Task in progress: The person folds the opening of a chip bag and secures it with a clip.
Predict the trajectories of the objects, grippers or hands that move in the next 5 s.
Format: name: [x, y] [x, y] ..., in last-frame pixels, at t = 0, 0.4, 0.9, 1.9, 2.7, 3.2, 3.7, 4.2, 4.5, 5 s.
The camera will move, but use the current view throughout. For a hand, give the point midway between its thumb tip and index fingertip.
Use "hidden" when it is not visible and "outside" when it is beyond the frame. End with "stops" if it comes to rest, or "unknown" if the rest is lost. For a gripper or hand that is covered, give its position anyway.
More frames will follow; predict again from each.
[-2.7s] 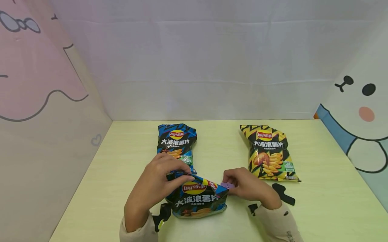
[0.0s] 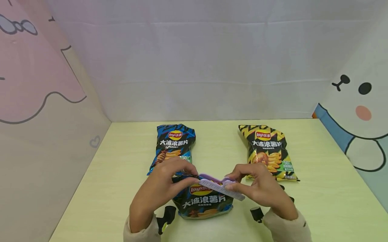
blue Lay's chip bag: [203, 199] [205, 200] [208, 200] [209, 200] [209, 198] [210, 195] [212, 191] [213, 188] [214, 186] [216, 183]
purple bag clip: [221, 187] [221, 187] [221, 187] [221, 186] [220, 182] [222, 177] [224, 174] [226, 170] [227, 169] [228, 165]
left hand: [197, 179] [198, 178] [201, 178] [201, 178] [200, 171] [196, 161] [196, 157] [196, 153] [195, 150] [194, 149]
right hand: [226, 185] [226, 185] [226, 186] [226, 185] [223, 178] [225, 174] [226, 170] [228, 166] [229, 164] [230, 161]

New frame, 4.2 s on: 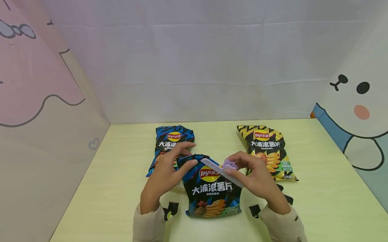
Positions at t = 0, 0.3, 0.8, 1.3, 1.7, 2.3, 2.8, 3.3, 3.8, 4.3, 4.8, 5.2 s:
blue Lay's chip bag: [212, 189] [213, 187] [215, 184] [218, 178] [219, 176] [219, 176] [220, 174] [221, 173] [221, 174] [219, 172] [217, 170] [215, 167]
purple bag clip: [224, 171] [225, 169] [226, 166] [229, 161] [230, 159] [230, 159] [231, 158] [232, 158] [232, 157] [231, 155] [229, 153] [226, 150]
left hand: [194, 154] [193, 152] [193, 150] [194, 149] [198, 151] [196, 156] [199, 158] [210, 169] [210, 173] [209, 169] [202, 160] [199, 158]
right hand: [226, 167] [227, 165] [228, 162] [231, 156] [232, 154] [232, 153] [234, 152] [235, 152] [234, 151] [233, 151] stops

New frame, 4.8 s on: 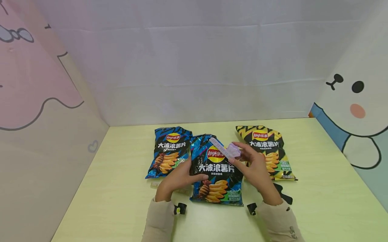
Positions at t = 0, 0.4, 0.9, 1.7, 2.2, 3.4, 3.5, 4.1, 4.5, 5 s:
blue Lay's chip bag: [216, 170] [215, 168] [215, 166] [215, 161] [218, 155] [219, 149] stops
purple bag clip: [228, 153] [226, 150] [225, 149] [226, 145] [228, 139] [229, 133] stops
left hand: [201, 160] [198, 158] [196, 158] [197, 156] [201, 157] [202, 150] stops
right hand: [230, 151] [231, 152] [228, 165] [230, 163] [237, 154] [239, 150] stops

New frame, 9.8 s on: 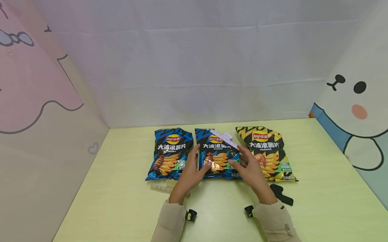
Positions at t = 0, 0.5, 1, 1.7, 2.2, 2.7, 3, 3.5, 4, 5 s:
left hand: [204, 152] [201, 151] [197, 149] [195, 148] [189, 146] [176, 144] [164, 143] [159, 146] [157, 150] [159, 154]
right hand: [233, 153] [233, 152] [233, 151] [225, 152] [216, 155] [206, 157] [200, 159] [188, 167] [182, 172] [182, 173]

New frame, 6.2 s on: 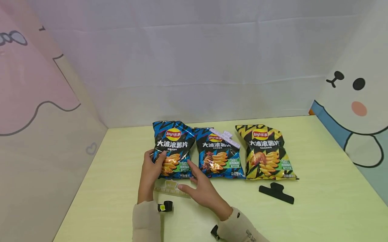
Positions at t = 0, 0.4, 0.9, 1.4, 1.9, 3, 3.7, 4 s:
blue Lay's chip bag: [172, 151] [171, 148] [170, 146] [170, 144] [171, 142] [176, 138] [184, 136] [184, 136]
left hand: [158, 151] [157, 149] [156, 147] [156, 145] [157, 143] [162, 141] [170, 140] [171, 141]
right hand: [182, 171] [182, 171] [181, 170] [183, 169] [185, 166] [192, 159] [198, 157] [199, 155]

